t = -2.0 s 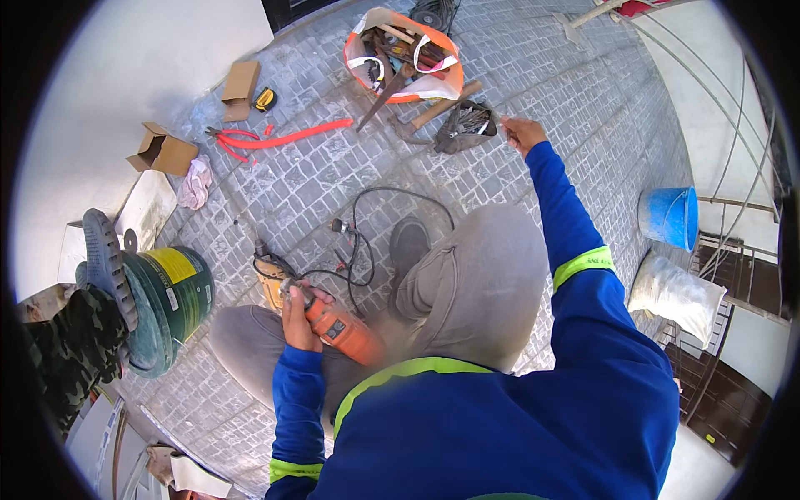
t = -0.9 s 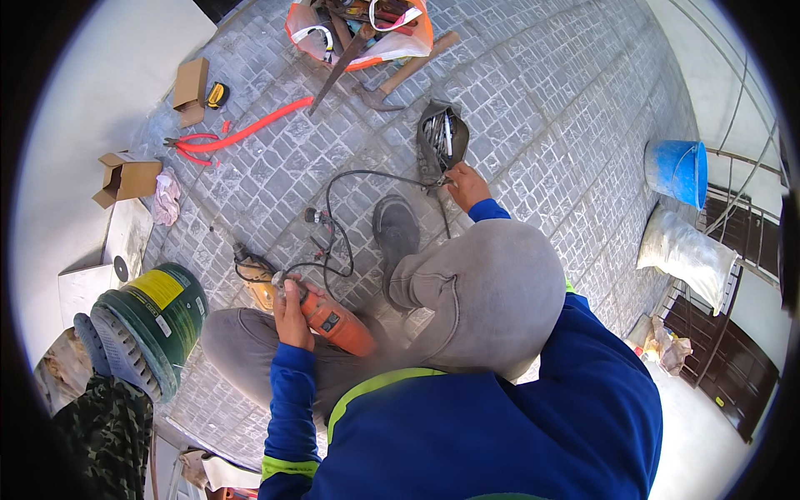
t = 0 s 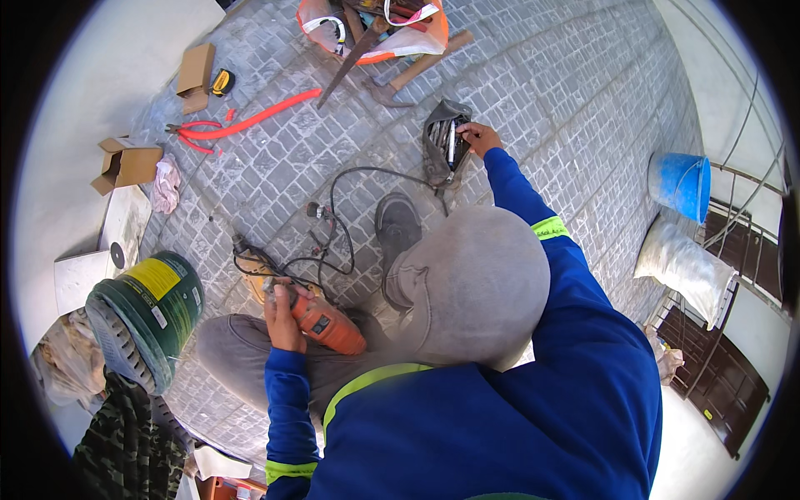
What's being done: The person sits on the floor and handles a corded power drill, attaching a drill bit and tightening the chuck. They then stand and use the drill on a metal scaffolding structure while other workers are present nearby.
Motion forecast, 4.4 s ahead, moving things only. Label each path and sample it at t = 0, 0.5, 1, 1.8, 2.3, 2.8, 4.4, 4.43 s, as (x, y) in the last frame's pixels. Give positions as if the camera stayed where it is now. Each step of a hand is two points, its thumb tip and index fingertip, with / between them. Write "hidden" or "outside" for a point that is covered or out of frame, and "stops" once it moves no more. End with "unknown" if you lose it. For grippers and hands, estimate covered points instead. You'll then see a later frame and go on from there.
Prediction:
orange corded power drill: (324, 322) (323, 319) (324, 319) (315, 333) (313, 341) (312, 345) (340, 234) (339, 230)
small metal socket bit: hidden hidden hidden (431, 151) (417, 144) (422, 138) (455, 122) (455, 118)
left hand: (275, 285)/(287, 280) (275, 282)/(288, 278) (283, 275)/(294, 272) (285, 275)/(297, 272) (290, 275)/(299, 273) (289, 277)/(299, 275) (301, 182)/(297, 198) (302, 181)/(297, 197)
right hand: (466, 136)/(458, 130) (468, 135)/(471, 133) (473, 139)/(466, 139) (435, 165)/(422, 146) (424, 144)/(413, 137) (429, 133)/(416, 131) (462, 122)/(438, 98) (464, 121)/(439, 97)

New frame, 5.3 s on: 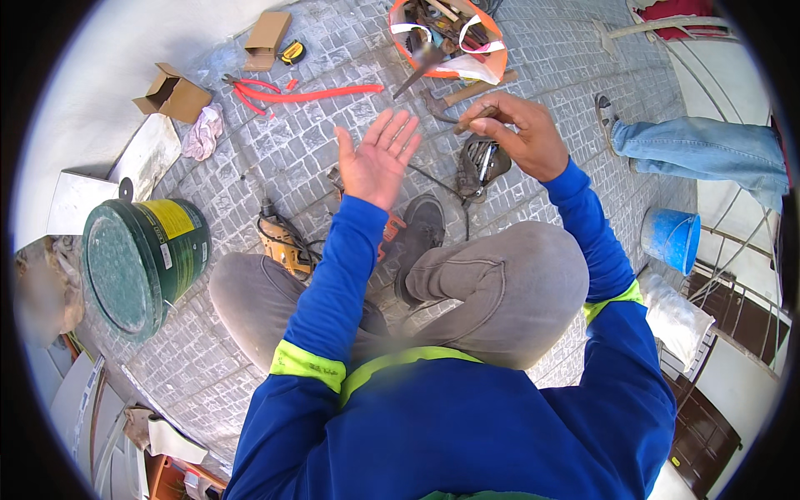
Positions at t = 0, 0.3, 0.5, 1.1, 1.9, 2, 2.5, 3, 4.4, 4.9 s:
small metal socket bit: (461, 126) (430, 122) (428, 129) (504, 93) (519, 80) (519, 54) (305, 222) (332, 219) (360, 212) (357, 207)
left hand: (334, 129)/(385, 118) (345, 69)/(457, 46) (343, 74)/(451, 49) (487, 102)/(477, 78) (539, 92)/(525, 54) (535, 79)/(513, 39) (307, 223)/(303, 217) (336, 224)/(331, 218) (362, 223)/(353, 202) (359, 219)/(349, 198)
right hand: (481, 122)/(476, 115) (449, 128)/(445, 114) (469, 114)/(465, 106) (522, 72)/(489, 71) (560, 72)/(509, 59) (572, 74)/(525, 60) (494, 172)/(492, 171) (488, 173)/(488, 171) (402, 225)/(394, 215) (397, 201)/(391, 200)

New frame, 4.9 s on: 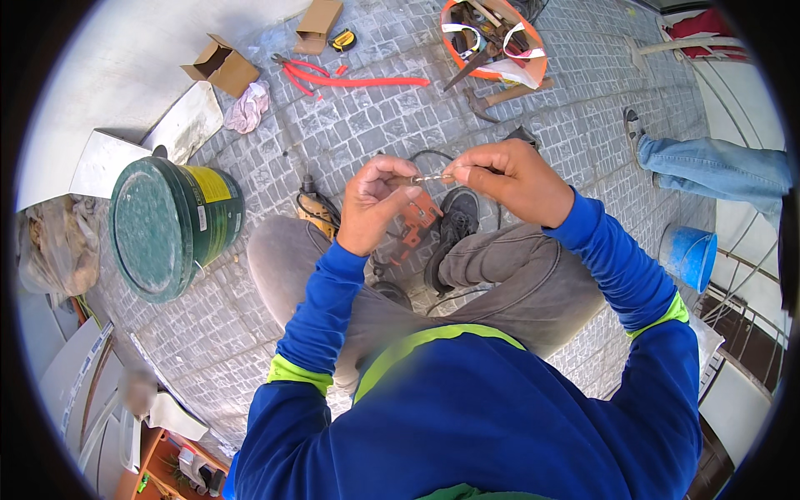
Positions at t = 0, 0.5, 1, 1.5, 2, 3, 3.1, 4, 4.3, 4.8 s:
gray pouch of drill bits: (521, 136) (521, 136) (521, 136) (521, 136) (521, 136) (521, 136) (521, 136) (521, 136) (524, 159) (517, 171)
small metal socket bit: (414, 180) (372, 170) (365, 161) (363, 157) (363, 155) (378, 164) (378, 163) (374, 175) (377, 176) (380, 179)
thin silver drill bit: (435, 177) (460, 129) (466, 119) (470, 108) (483, 97) hidden hidden hidden hidden hidden
left hand: (414, 192)/(408, 170) (386, 180)/(365, 164) (376, 170)/(362, 154) (370, 165)/(361, 147) (366, 163)/(363, 150) (378, 171)/(375, 159) (378, 171)/(375, 160) (374, 181)/(372, 170) stops
right hand: (459, 172)/(451, 174) (494, 128)/(486, 119) (499, 129)/(484, 123) (505, 118)/(491, 117) (524, 100)/(508, 94) (513, 214)/(509, 215) (508, 214)/(508, 211) (506, 212)/(501, 200) (510, 181)/(498, 167) (538, 187)/(525, 175)

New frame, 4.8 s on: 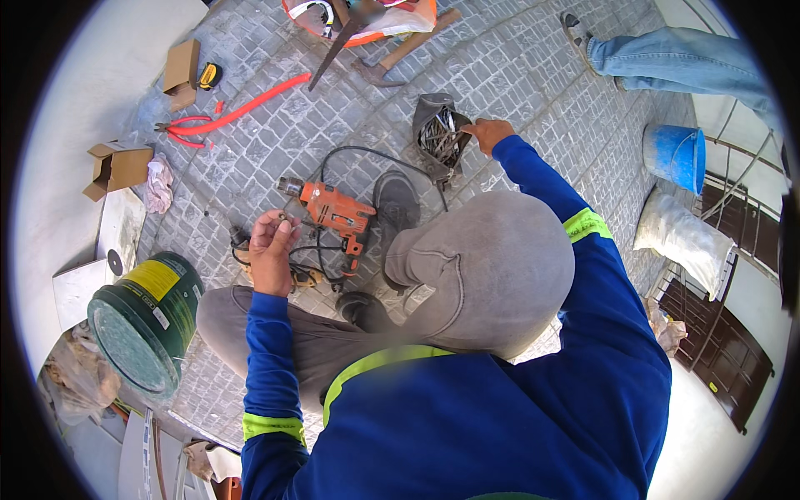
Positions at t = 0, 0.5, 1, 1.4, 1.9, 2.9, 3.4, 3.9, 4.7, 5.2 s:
gray pouch of drill bits: (441, 134) (441, 130) (441, 127) (441, 127) (441, 127) (441, 127) (435, 133) (431, 155) (405, 133) (384, 128)
small metal socket bit: (284, 217) (287, 218) (286, 213) (273, 214) (266, 218) (284, 215) (292, 224) (332, 197) (385, 166) (370, 178)
left hand: (285, 225)/(279, 213) (288, 226)/(283, 214) (283, 218)/(284, 209) (271, 221)/(276, 212) (266, 219)/(266, 212) (290, 220)/(283, 212) (294, 226)/(289, 219) (344, 197)/(348, 195) (399, 163)/(388, 151) (387, 177)/(381, 159)
right hand: (478, 136)/(460, 127) (457, 163)/(441, 156) (437, 150)/(433, 146) (413, 149)/(410, 145) (418, 199)/(414, 194) (447, 188)/(443, 176) (430, 180)/(416, 166) (450, 149)/(456, 138) (433, 127)/(435, 122) (416, 129)/(414, 120)

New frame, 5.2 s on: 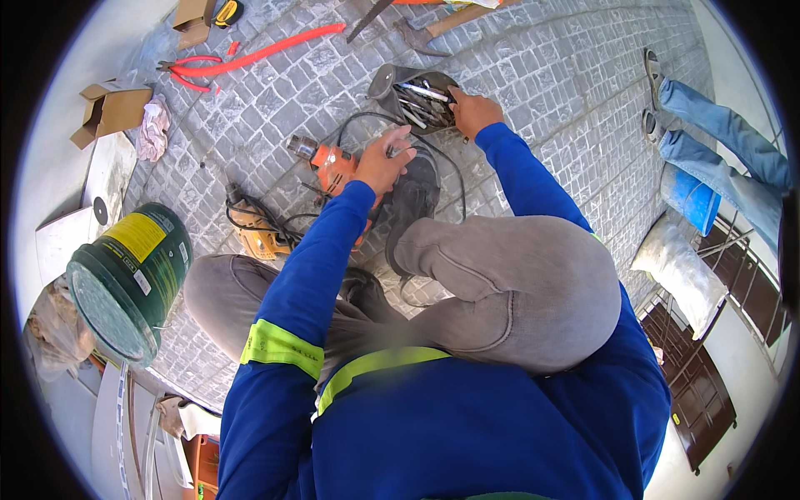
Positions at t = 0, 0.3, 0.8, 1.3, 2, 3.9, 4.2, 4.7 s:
small metal socket bit: (392, 151) (380, 190) (377, 191) (376, 187) hidden hidden hidden hidden
left hand: (413, 154)/(408, 131) (405, 189)/(404, 169) (402, 190)/(401, 173) (400, 184)/(398, 161) (362, 97)/(390, 72) (416, 194)/(411, 166) (393, 146)/(403, 113) (365, 121)/(384, 105)
right hand: (451, 107)/(450, 96) (449, 110)/(445, 107) (443, 114)/(441, 109) (429, 112)/(420, 90) (424, 90)/(417, 72) (428, 105)/(436, 93) (433, 91)/(441, 83) (419, 101)/(415, 82)

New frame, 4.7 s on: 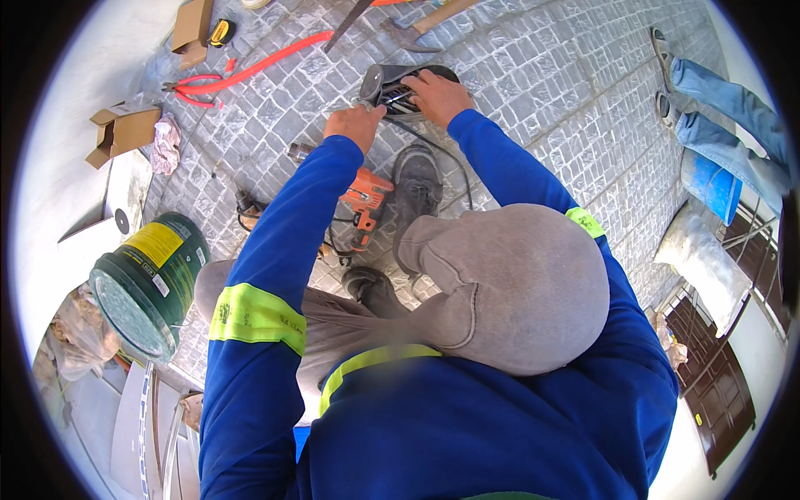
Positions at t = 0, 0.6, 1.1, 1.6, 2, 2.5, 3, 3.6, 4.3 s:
gray pouch of drill bits: (400, 91) (396, 92) (393, 90) (393, 90) (388, 88) (387, 93) (385, 95) (382, 86) (366, 84)
left hand: (362, 124)/(381, 106) (356, 122)/(379, 105) (341, 107)/(371, 87) (338, 102)/(372, 84) (343, 102)/(375, 81) (345, 112)/(373, 89) (344, 111)/(371, 96) (326, 94)/(362, 79) (306, 99)/(342, 85)
right hand: (414, 99)/(408, 80) (415, 104)/(416, 106) (411, 105)/(404, 101) (419, 90)/(408, 81) (404, 91)/(394, 84) (391, 92)/(391, 85) (395, 92)/(396, 90) (399, 91)/(399, 85) (384, 98)/(382, 95)

